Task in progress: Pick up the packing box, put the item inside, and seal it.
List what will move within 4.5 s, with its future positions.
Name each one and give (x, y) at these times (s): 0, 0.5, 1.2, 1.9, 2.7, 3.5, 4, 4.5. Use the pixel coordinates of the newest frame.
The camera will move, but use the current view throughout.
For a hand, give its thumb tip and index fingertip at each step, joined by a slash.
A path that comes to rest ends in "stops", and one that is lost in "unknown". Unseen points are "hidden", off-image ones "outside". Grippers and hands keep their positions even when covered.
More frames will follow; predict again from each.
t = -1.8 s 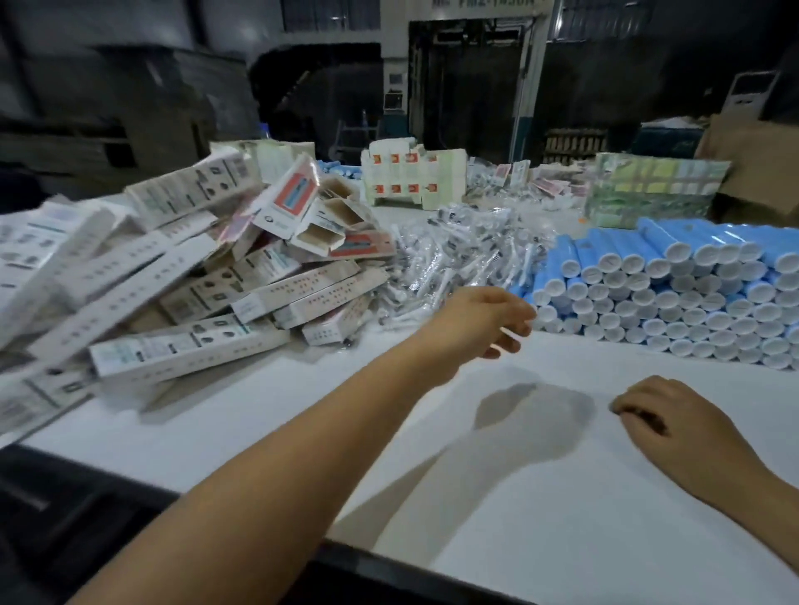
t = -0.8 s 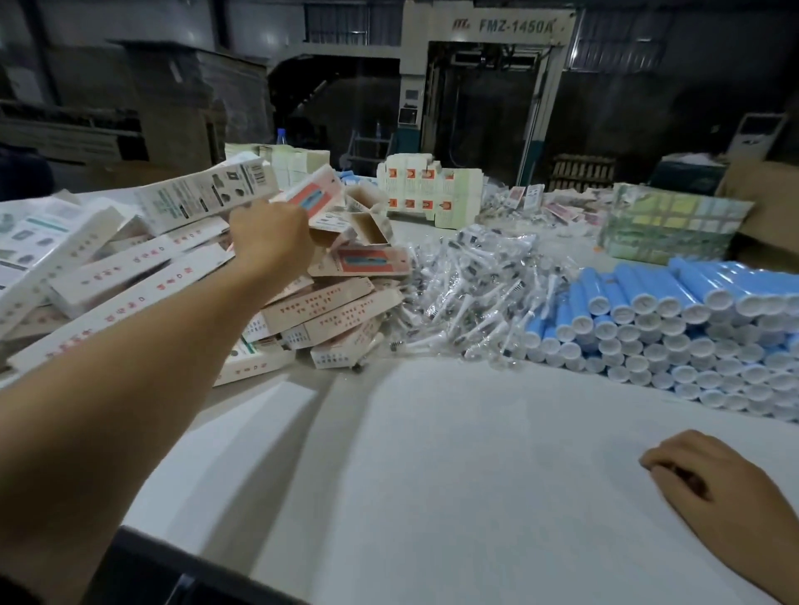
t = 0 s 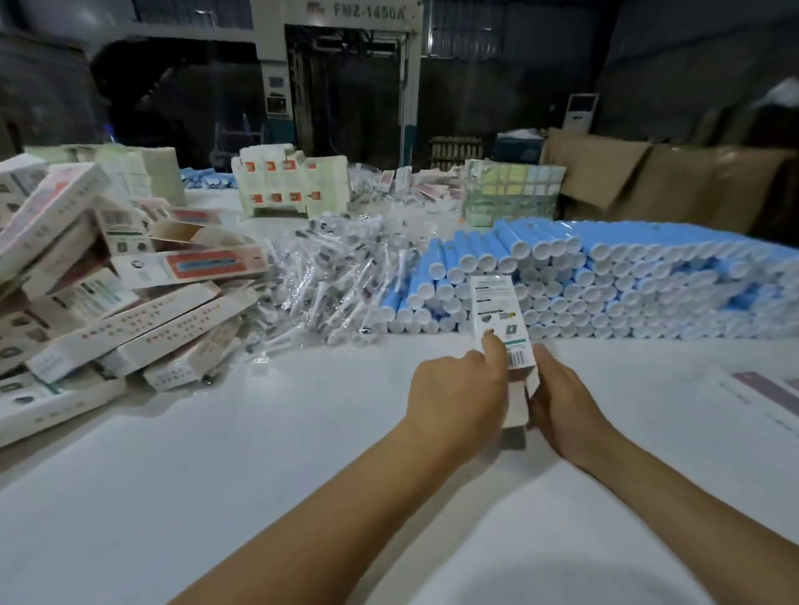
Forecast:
white printed toothbrush box: (502, 331) (490, 335) (458, 400) (458, 398) (430, 387) (420, 398) (427, 396) (435, 393)
blue toothbrush handle: hidden hidden hidden (509, 239) (562, 352) hidden hidden hidden
left hand: (496, 371)/(487, 317) (512, 397)/(496, 364) (510, 426)/(478, 356) (512, 420)/(484, 354) (484, 387)/(443, 336) (482, 401)/(450, 368) unknown
right hand: (521, 340)/(482, 353) (533, 348)/(515, 341) (535, 303)/(541, 329) (496, 225)/(498, 223) (580, 338)/(618, 317) (382, 310)/(379, 322) (252, 344)/(236, 336) (493, 253)/(497, 249)

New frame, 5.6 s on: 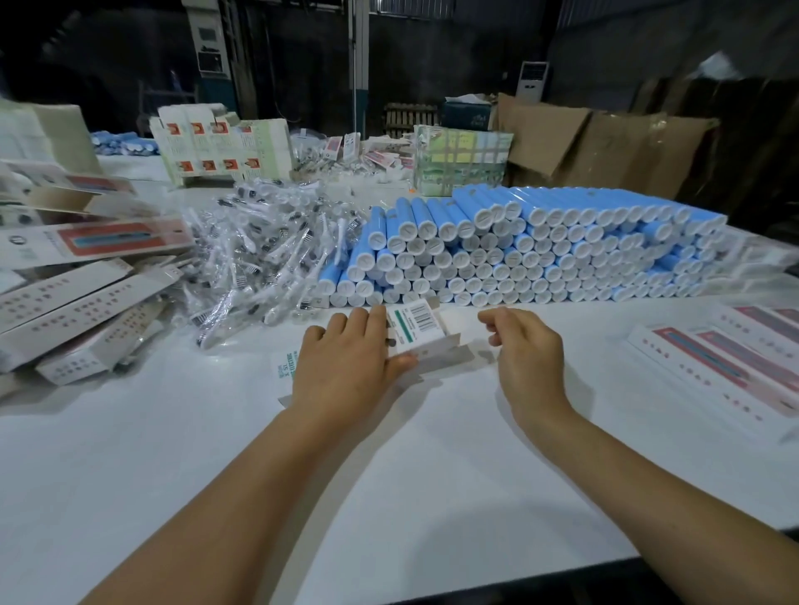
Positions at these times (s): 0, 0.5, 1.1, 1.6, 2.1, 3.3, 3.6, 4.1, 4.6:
white printed toothbrush box: (368, 349) (365, 354) (376, 364) (375, 361) (386, 357) (389, 365) (382, 363) (377, 364) (376, 367)
left hand: (414, 350)/(379, 296) (415, 352)/(378, 299) (436, 372)/(398, 314) (433, 361)/(394, 306) (445, 359)/(402, 303) (439, 376)/(395, 329) (439, 369)/(394, 321) (440, 359)/(392, 309) (440, 371)/(389, 324)
right hand: (495, 313)/(477, 316) (448, 340)/(443, 319) (444, 343)/(444, 330) (460, 321)/(458, 304) (449, 332)/(441, 314) (466, 333)/(451, 311) (459, 336)/(453, 309) (447, 332)/(435, 322) (449, 336)/(434, 317)

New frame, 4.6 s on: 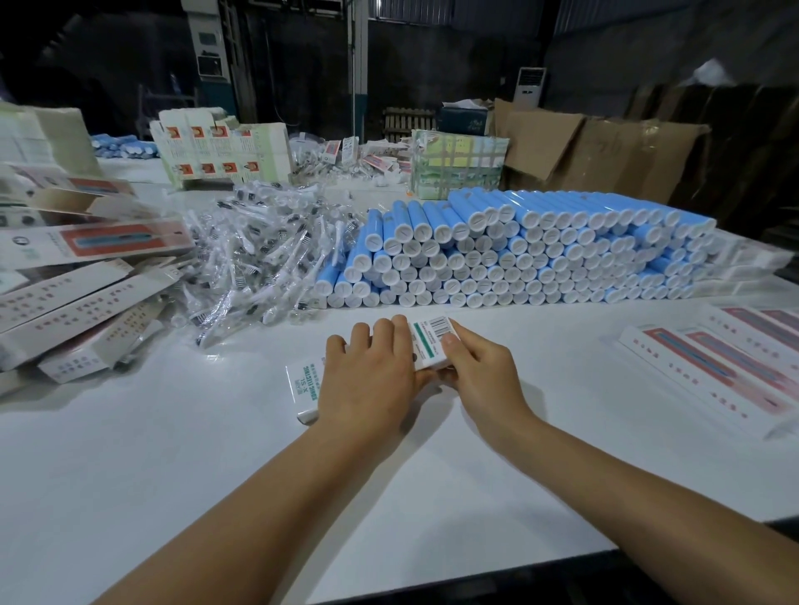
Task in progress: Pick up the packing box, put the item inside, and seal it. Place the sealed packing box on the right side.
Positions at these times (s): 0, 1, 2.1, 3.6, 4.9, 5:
white printed toothbrush box: (372, 365) (364, 339) (773, 351) hidden (701, 313) (701, 313)
white printed toothbrush box: (81, 206) (81, 206) hidden (64, 197) (382, 326) (378, 349)
left hand: (434, 369)/(385, 323) (320, 305)/(369, 316) (398, 335)/(414, 341) (73, 207)/(48, 152) (449, 434)/(444, 387) (438, 409)/(436, 360)
right hand: (444, 336)/(430, 317) (375, 394)/(375, 323) outside (424, 396)/(402, 391) (429, 340)/(408, 331) (429, 339)/(419, 344)

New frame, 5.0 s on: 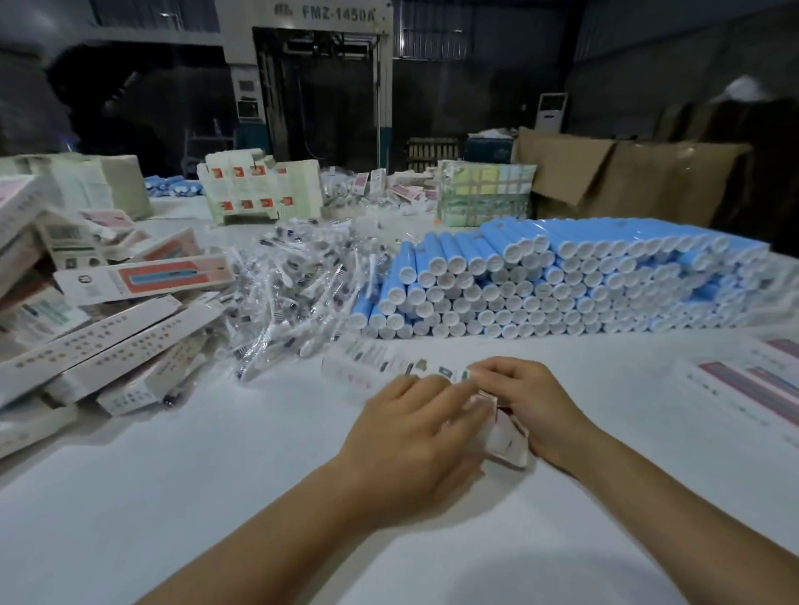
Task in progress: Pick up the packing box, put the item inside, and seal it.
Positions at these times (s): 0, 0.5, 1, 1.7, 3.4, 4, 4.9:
white printed toothbrush box: (422, 390) (396, 414) (394, 406) (380, 406) (363, 408) (382, 401) (370, 396)
blue toothbrush handle: hidden hidden (494, 244) (518, 355) hidden hidden hidden
plastic-wrapped brush head: hidden hidden hidden hidden (376, 277) (468, 358) hidden
left hand: (481, 451)/(477, 399) (459, 458)/(422, 395) (456, 448)/(420, 402) (439, 404)/(403, 351) (432, 411)/(403, 359) (438, 405)/(404, 343) (425, 397)/(382, 349)
right hand: (467, 375)/(458, 381) (486, 275)/(496, 308) (480, 227)/(485, 233) (526, 340)/(559, 311) (374, 266)/(369, 221) (471, 350)/(479, 352) (457, 380)/(449, 356)

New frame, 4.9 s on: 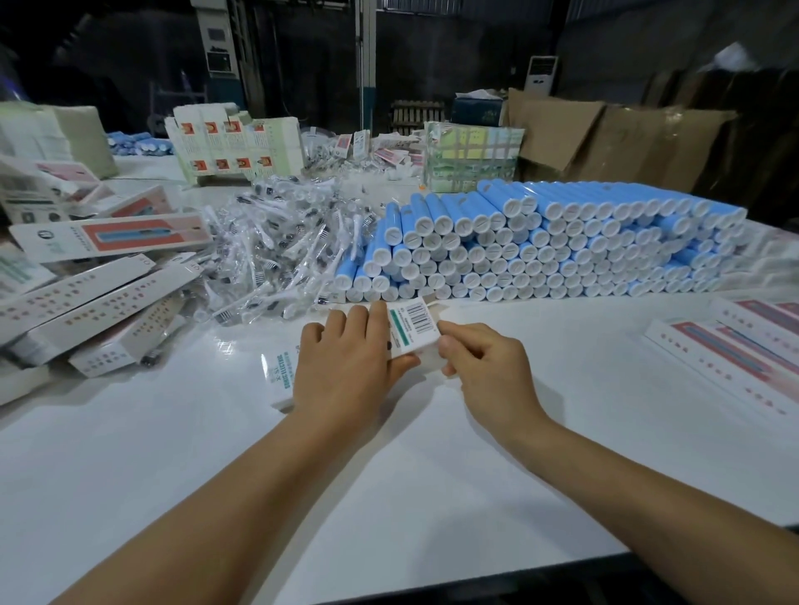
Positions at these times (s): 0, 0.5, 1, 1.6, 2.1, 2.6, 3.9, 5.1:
white printed toothbrush box: (356, 352) (366, 363) (363, 351) (379, 358) (376, 360) (372, 362) (370, 366) (330, 339)
left hand: (411, 355)/(368, 310) (426, 369)/(382, 323) (422, 349)/(375, 305) (440, 353)/(391, 320) (430, 365)/(383, 321) (430, 367)/(384, 319) (433, 371)/(383, 327) (278, 293)/(336, 309)
right hand: (442, 339)/(435, 315) (437, 328)/(439, 329) (463, 304)/(480, 282) (442, 335)/(440, 306) (461, 317)/(428, 322) (455, 324)/(432, 317) (431, 341)/(436, 306) (412, 347)/(403, 319)

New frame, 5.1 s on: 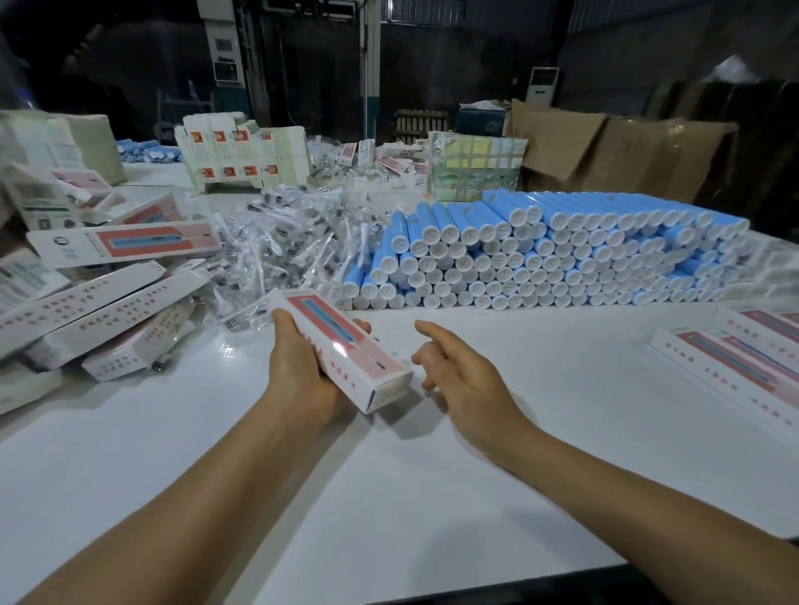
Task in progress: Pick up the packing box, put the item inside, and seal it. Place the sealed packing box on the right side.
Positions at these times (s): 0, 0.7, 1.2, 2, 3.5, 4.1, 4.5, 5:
white printed toothbrush box: (341, 346) (470, 306) (780, 353) (796, 353) hidden hidden hidden hidden
white printed toothbrush box: (125, 242) (125, 242) (125, 242) (125, 242) (166, 236) (487, 425) (462, 389) (420, 348)
left hand: (289, 300)/(346, 315) (366, 305)/(397, 324) (352, 312)/(392, 326) (396, 350)/(410, 355) (149, 237)/(135, 223) (443, 362)/(476, 357) (409, 336)/(451, 324) (444, 383)/(406, 293)
right hand: (422, 354)/(412, 326) (490, 331)/(467, 287) outside (450, 344)/(440, 344) (442, 387)/(422, 385) (472, 311)/(443, 338) (480, 320)/(476, 333) (469, 338)/(455, 339)

